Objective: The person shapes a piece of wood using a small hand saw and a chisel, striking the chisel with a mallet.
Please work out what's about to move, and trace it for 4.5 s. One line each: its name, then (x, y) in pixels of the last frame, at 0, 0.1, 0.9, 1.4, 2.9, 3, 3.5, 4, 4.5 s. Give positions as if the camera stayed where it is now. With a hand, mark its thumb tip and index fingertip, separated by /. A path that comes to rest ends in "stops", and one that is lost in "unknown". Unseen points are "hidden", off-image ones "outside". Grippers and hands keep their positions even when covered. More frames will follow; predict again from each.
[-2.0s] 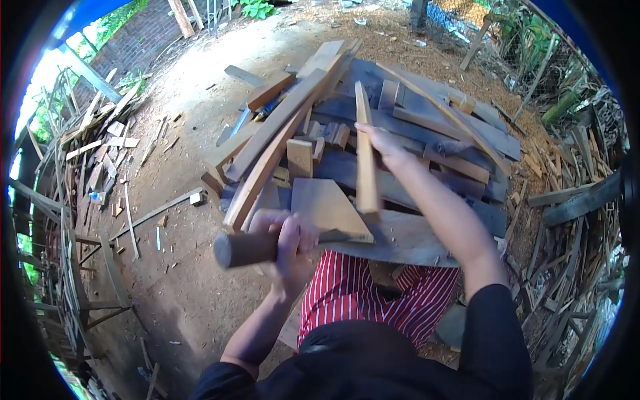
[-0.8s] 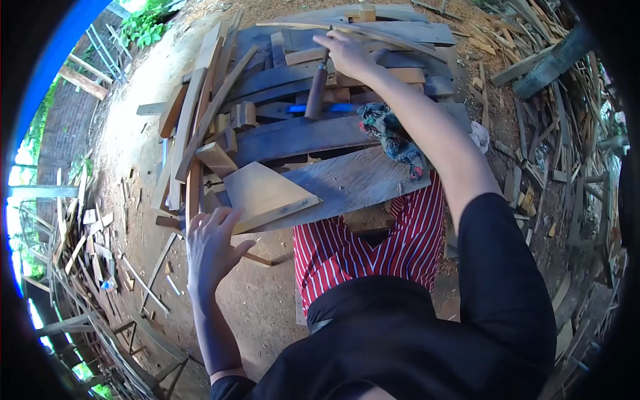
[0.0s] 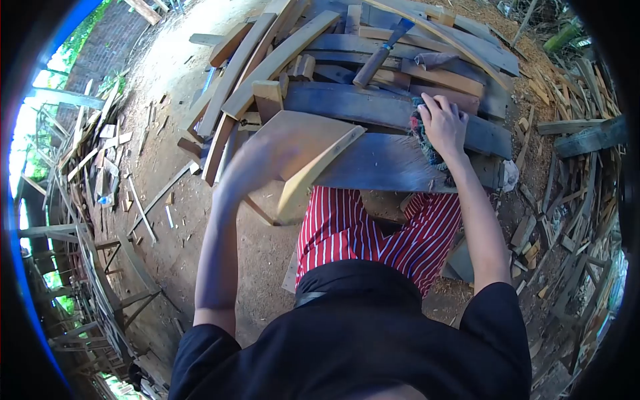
small hand saw with cloth-wrapped handle: (418, 115) (418, 115) (418, 115) (443, 134) (365, 107) stops
angular curved wooden workpiece: (305, 155) (303, 146) (303, 157) (315, 152) (332, 153) stops
left hand: (295, 154)/(295, 137) (297, 135)/(283, 101) (297, 140)/(292, 121) (312, 128)/(304, 116) (326, 125)/(324, 106) (326, 128)/(324, 109) (326, 123)/(320, 116) (329, 125)/(327, 109) (329, 125)/(326, 111)
right hand: (422, 109)/(425, 96) (423, 112)/(426, 96) (425, 152)/(436, 121) (437, 159)/(455, 132) (390, 135)/(379, 111) (386, 129)/(376, 107) (381, 125)/(370, 103) (378, 122)/(369, 103) (377, 129)/(369, 105)

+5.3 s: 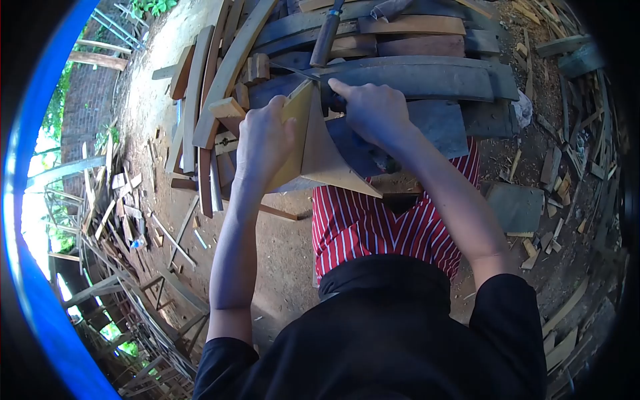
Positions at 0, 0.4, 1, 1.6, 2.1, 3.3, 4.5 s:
small hand saw with cloth-wrapped handle: (329, 92) (327, 93) (329, 84) (388, 87) (319, 91) stops
left hand: (292, 118)/(284, 104) (288, 114)/(281, 98) (286, 115)/(279, 102) (278, 127)/(272, 109) (287, 128)/(283, 100) stops
right hand: (356, 105)/(339, 87) (353, 109)/(336, 89) (353, 99)/(333, 76) (405, 101)/(395, 73) (347, 109)/(327, 81) (347, 108)/(330, 82) (341, 113)/(328, 83)

